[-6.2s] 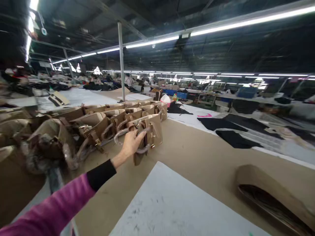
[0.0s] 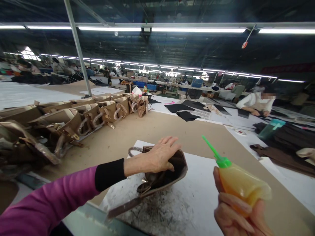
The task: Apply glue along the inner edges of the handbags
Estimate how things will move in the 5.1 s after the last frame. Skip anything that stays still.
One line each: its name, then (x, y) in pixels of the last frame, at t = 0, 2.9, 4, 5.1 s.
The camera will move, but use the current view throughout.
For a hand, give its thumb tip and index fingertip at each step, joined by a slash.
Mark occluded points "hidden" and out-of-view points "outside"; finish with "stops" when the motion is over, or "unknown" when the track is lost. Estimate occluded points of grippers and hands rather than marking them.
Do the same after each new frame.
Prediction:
tan handbag: (160, 172) (152, 158) (146, 178) hidden
glue bottle with green nozzle: (240, 184) hidden (228, 190) (218, 180)
left hand: (173, 169)/(181, 149) (152, 133)/(152, 135) (163, 156)/(164, 157) unknown

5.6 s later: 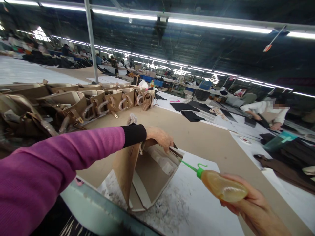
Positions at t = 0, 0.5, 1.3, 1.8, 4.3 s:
tan handbag: hidden (148, 170) (147, 170) (147, 167) (151, 159)
glue bottle with green nozzle: (221, 186) (217, 193) (210, 205) (198, 225) (189, 229)

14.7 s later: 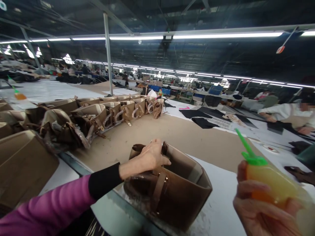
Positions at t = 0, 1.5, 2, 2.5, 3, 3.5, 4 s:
tan handbag: (170, 185) (155, 174) (151, 163) (158, 180) (152, 192) stops
glue bottle with green nozzle: hidden hidden hidden (303, 196) (241, 195) (234, 199) (238, 204)
left hand: (170, 165)/(162, 151) (162, 141)/(161, 141) (160, 137)/(161, 137) (173, 150)/(175, 150) (174, 165)/(176, 163) (172, 167)/(175, 165) (178, 170)/(179, 161)

